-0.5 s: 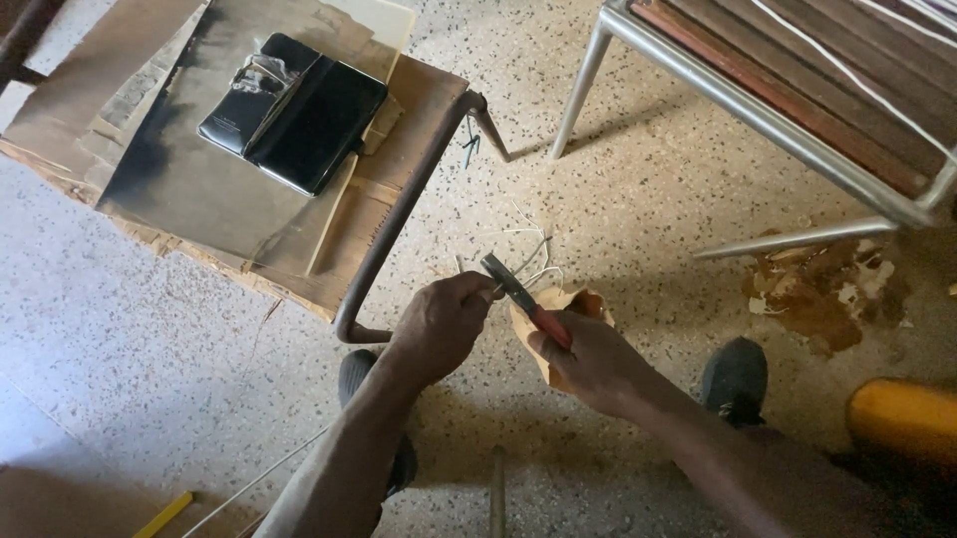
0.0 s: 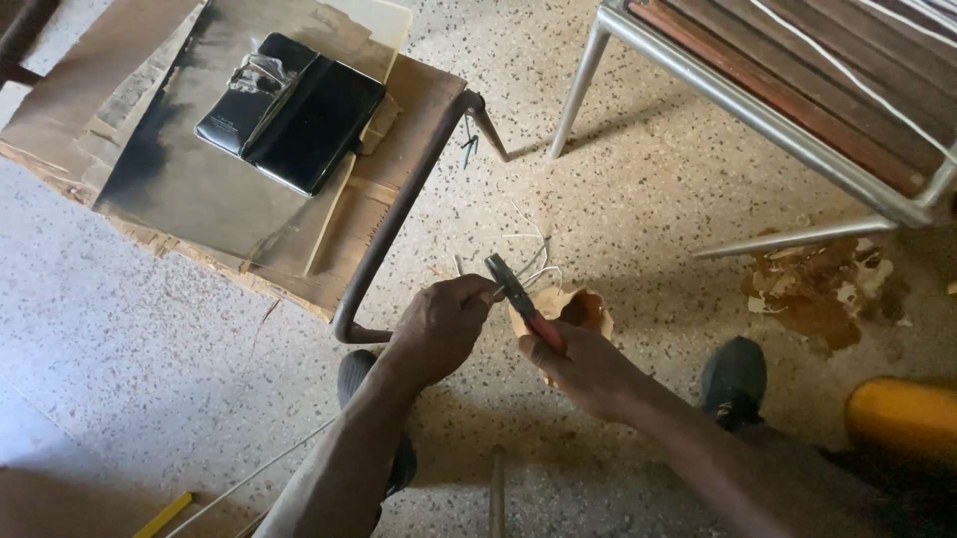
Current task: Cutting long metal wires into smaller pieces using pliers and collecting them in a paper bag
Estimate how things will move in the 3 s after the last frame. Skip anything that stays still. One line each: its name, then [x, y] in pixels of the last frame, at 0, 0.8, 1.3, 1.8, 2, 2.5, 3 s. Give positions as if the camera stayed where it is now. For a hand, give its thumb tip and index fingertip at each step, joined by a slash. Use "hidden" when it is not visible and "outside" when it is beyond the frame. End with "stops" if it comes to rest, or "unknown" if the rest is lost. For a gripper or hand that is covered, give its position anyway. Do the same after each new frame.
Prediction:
left hand: [484, 289]/[501, 281] [480, 301]/[488, 302] [485, 295]/[496, 292] stops
right hand: [524, 343]/[536, 367] [534, 326]/[549, 363] [552, 333]/[548, 342] [532, 339]/[531, 333] [532, 339]/[532, 331] [534, 343]/[535, 353] [517, 341]/[540, 362]

